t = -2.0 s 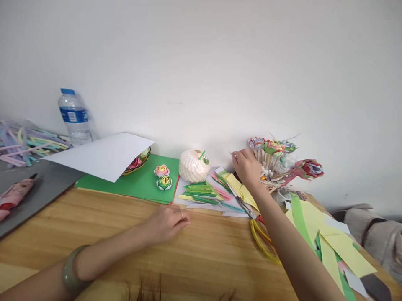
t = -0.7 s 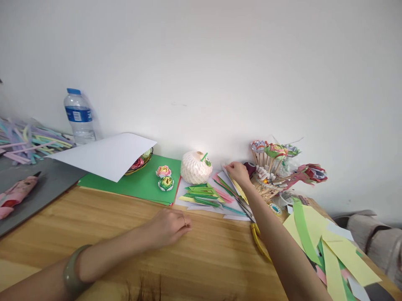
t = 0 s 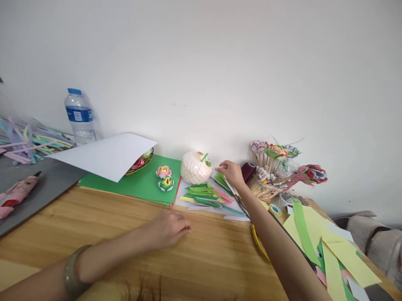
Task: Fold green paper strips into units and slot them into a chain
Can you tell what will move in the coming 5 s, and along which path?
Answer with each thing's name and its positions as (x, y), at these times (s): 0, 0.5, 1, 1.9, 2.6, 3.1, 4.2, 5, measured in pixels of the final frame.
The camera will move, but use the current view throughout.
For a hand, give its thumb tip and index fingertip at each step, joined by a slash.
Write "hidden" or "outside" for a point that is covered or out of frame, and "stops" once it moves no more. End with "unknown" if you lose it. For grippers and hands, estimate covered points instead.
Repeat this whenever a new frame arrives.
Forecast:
light green paper strip: (221, 179) (210, 203) (199, 232) (201, 229) stops
left hand: (190, 228)/(186, 232) (191, 222)/(195, 208) (185, 229)/(186, 236) (187, 225)/(186, 235) (185, 222)/(187, 222) (184, 220)/(186, 223) (190, 231)/(199, 227) (171, 230)/(183, 229)
right hand: (218, 167)/(219, 168) (208, 212)/(206, 210) (209, 240)/(206, 242) (214, 231)/(215, 235) (214, 228)/(215, 231) (214, 227)/(214, 228) (209, 246)/(201, 232) (219, 241)/(213, 235)

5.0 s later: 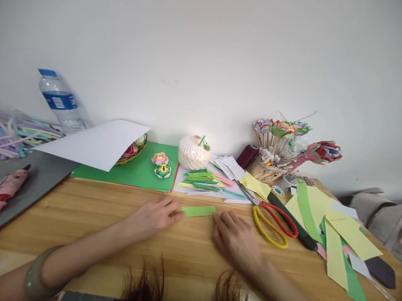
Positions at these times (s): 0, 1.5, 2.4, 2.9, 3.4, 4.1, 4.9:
light green paper strip: (199, 212) (206, 223) (207, 221) (206, 218) (210, 211) (207, 215) (207, 213)
left hand: (171, 216)/(183, 214) (176, 212)/(181, 219) (197, 213)/(198, 215) (196, 215)/(204, 220) (195, 213)/(198, 214) (192, 217)/(196, 218) (189, 222)/(193, 219)
right hand: (219, 224)/(213, 218) (219, 217)/(215, 206) (207, 235)/(206, 228) (212, 229)/(202, 228) (206, 224)/(206, 222) (203, 227)/(203, 231) (205, 223)/(206, 228)

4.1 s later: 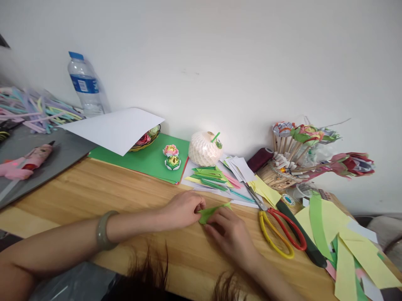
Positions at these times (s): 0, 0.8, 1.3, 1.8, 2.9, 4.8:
light green paper strip: (212, 212) (213, 210) (211, 211) (210, 211) (214, 232) (212, 233)
left hand: (197, 212)/(201, 214) (194, 216)/(198, 214) (186, 239)/(188, 243) unknown
right hand: (208, 224)/(207, 227) (209, 220)/(210, 225) (209, 220)/(210, 226) (212, 221)/(209, 220) (214, 210)/(214, 212) (213, 217)/(209, 215)

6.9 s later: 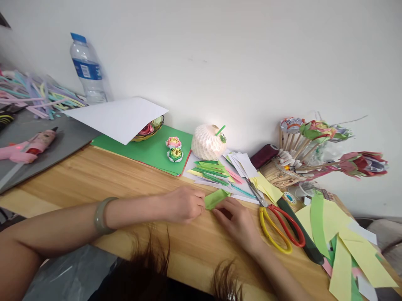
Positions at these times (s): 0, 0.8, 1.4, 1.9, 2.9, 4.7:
light green paper strip: (215, 199) (216, 199) (217, 198) (216, 199) (213, 219) (212, 220)
left hand: (202, 210)/(198, 215) (200, 211)/(198, 215) (205, 211)/(205, 212) (208, 210)/(205, 210) (203, 204)/(201, 206) unknown
right hand: (216, 209)/(215, 212) (214, 208)/(216, 215) (214, 207)/(216, 213) (215, 208)/(216, 210) (216, 208)/(208, 205) (216, 209)/(211, 208)

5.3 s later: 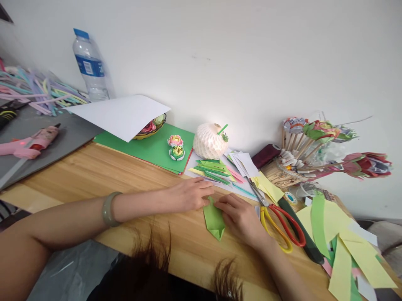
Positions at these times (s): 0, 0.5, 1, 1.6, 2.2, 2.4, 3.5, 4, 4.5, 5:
light green paper strip: (214, 219) (214, 218) (213, 198) (212, 196) (213, 195) (214, 193) (212, 196) stops
left hand: (211, 200)/(205, 201) (210, 201)/(205, 201) (200, 194)/(195, 195) (202, 194)/(199, 197) (200, 193)/(195, 194) (202, 194)/(197, 195) (199, 194)/(199, 198) (198, 194)/(197, 197) (204, 196)/(201, 196) (206, 200)/(199, 201)
right hand: (224, 207)/(214, 207) (226, 210)/(213, 206) (228, 208)/(222, 206) (221, 209)/(220, 209) (222, 206)/(220, 207) (226, 203)/(221, 207) (223, 202)/(223, 206) (223, 203)/(221, 204) (224, 203)/(219, 205) (231, 213)/(220, 208)

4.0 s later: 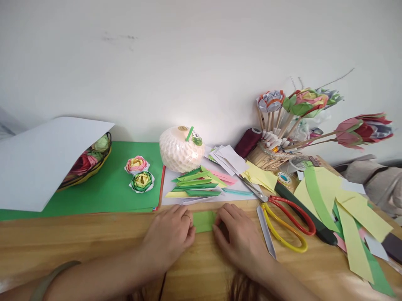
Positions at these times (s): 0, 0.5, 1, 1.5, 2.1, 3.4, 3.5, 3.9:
light green paper strip: (203, 221) (204, 221) (205, 225) (204, 227) (196, 236) stops
left hand: (187, 223)/(186, 228) (194, 225)/(191, 226) (196, 238)/(189, 238) (181, 239)/(188, 236) (197, 231)/(192, 229) (186, 243)/(181, 244) (186, 241)/(182, 243) (186, 245)/(183, 242)
right hand: (219, 224)/(217, 228) (220, 225)/(215, 230) (232, 239)/(217, 234) (233, 254)/(219, 250) (216, 234)/(205, 230) (215, 247)/(209, 236) (214, 245)/(211, 238) (212, 235)/(214, 240)

